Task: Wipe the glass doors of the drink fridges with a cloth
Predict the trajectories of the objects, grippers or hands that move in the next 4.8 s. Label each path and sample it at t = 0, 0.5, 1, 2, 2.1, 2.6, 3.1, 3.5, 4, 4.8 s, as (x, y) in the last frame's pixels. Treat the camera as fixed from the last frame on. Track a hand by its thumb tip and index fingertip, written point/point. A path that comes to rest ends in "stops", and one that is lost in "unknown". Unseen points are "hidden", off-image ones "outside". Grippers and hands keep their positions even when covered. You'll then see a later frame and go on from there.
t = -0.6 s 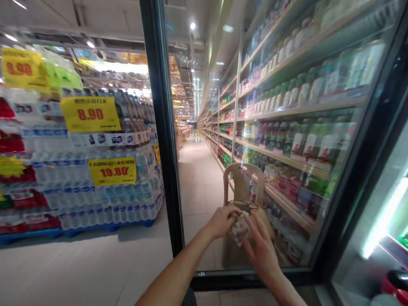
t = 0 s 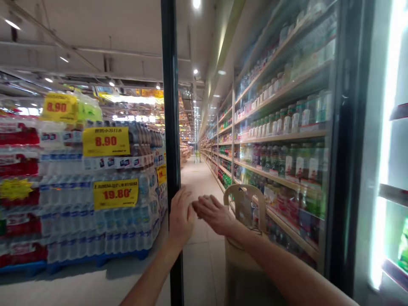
crumpled white cloth: (200, 207) (216, 160) (252, 174) (305, 188) (310, 189) (278, 212) (254, 229) (235, 224) (235, 198) (225, 171)
left hand: (189, 205)/(193, 192) (192, 197)/(198, 180) (239, 187)/(243, 172) (246, 207)/(251, 192) (245, 209)/(251, 193) (237, 229)/(243, 212) (229, 238)/(235, 221) (216, 240)/(220, 223) (204, 230)/(207, 213) (198, 211)/(199, 195)
right hand: (207, 201)/(195, 193) (213, 178)/(204, 166) (261, 176)/(258, 162) (294, 196)/(294, 183) (295, 198)/(297, 183) (281, 229)/(278, 212) (263, 240)/(255, 225) (241, 231)/(231, 219) (234, 210)/(227, 197) (227, 182)/(219, 170)

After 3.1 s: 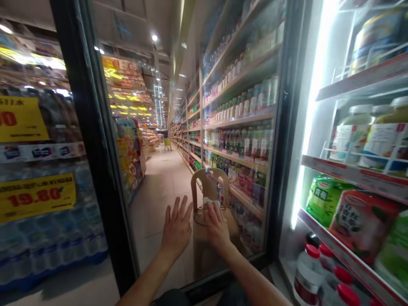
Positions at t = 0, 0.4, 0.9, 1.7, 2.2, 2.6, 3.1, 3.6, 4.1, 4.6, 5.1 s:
crumpled white cloth: (211, 208) (192, 208) (191, 181) (178, 154) (228, 147) (263, 143) (262, 136) (236, 118) (187, 109) (190, 107) (131, 102)
left hand: (186, 222)/(193, 205) (171, 227)/(176, 209) (156, 220)/(159, 202) (145, 202)/(143, 183) (169, 176)/(167, 159) (180, 170)/(180, 152) (179, 169)/(178, 153) (169, 149)/(165, 132) (165, 148)/(162, 130) (162, 142)/(157, 124) (135, 136)/(116, 106)
right hand: (219, 216)/(212, 204) (199, 213)/(188, 204) (190, 194)/(182, 182) (181, 166)/(171, 153) unknown

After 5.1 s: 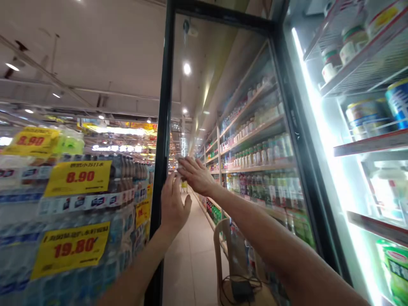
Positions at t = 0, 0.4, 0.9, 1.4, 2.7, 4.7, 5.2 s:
crumpled white cloth: (186, 167) (185, 181) (251, 172) (280, 182) (255, 213) hidden (189, 198)
left hand: (188, 195)/(182, 175) (184, 190)/(180, 171) (214, 191)/(211, 177) (228, 198)/(222, 181) (262, 230)/(262, 213) unknown
right hand: (188, 172)/(181, 165) (185, 188)/(175, 181) (259, 176)/(255, 164) (277, 193)/(274, 179) (262, 225)/(266, 205) unknown

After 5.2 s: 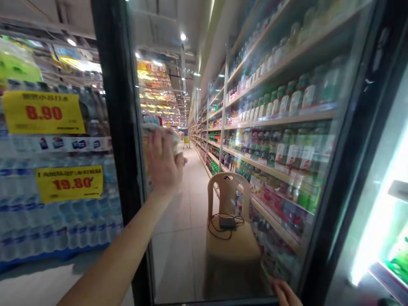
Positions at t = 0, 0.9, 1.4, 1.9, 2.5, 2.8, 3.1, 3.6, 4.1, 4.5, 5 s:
crumpled white cloth: (164, 143) (201, 154) (281, 164) (324, 193) (229, 204) (241, 174) (202, 200) (188, 151) (207, 170) (234, 179) (259, 170)
left hand: (187, 159)/(178, 138) (179, 173)/(167, 143) (198, 168)/(185, 144) (211, 196)/(207, 175) (196, 225)/(198, 204) (176, 224)/(176, 201) (168, 225)/(168, 203) (161, 216)/(155, 193) (183, 193)/(183, 171) (191, 186)/(189, 165) (200, 183)/(195, 162)

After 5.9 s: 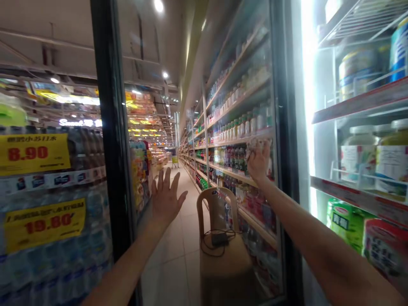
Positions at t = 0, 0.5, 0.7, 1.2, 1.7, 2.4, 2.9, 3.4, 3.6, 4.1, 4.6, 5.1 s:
crumpled white cloth: (257, 149) (224, 156) (237, 149) (201, 154) (154, 174) (224, 176) (251, 198) (267, 212) (255, 193) (212, 217) (208, 203) (218, 175)
left hand: (184, 189)/(179, 173) (176, 188)/(170, 170) (171, 187)/(164, 169) (160, 193)/(152, 175) (142, 205)/(134, 186) (163, 201)/(155, 183) (194, 220)/(197, 203) (197, 225)/(201, 207) (198, 229)/(200, 212) (186, 232)/(187, 214) (181, 230)/(178, 211) (180, 230)/(178, 212)
right hand: (248, 157)/(249, 145) (227, 161)/(225, 150) (226, 158)/(226, 147) (200, 173)/(194, 163) (159, 185)/(149, 177) (224, 187)/(216, 178) (251, 202)/(246, 189) (263, 214)/(269, 201) (250, 205)/(252, 191) (213, 220)/(207, 208) (209, 211)/(203, 201) (212, 197)/(207, 184)

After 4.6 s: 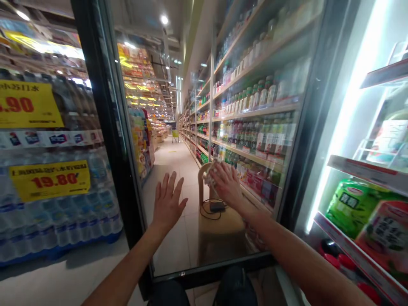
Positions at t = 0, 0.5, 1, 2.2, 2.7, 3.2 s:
crumpled white cloth: (214, 173) (228, 145) (197, 157) (194, 148) (172, 121) (147, 99)
left hand: (185, 195)/(183, 178) (185, 195)/(183, 178) (202, 183)/(201, 164) (191, 153)/(199, 141) (185, 140)/(190, 126) (178, 122)/(176, 103)
right hand: (215, 181)/(209, 170) (219, 167)/(216, 153) (202, 164)/(198, 147) (229, 170)/(233, 154) stops

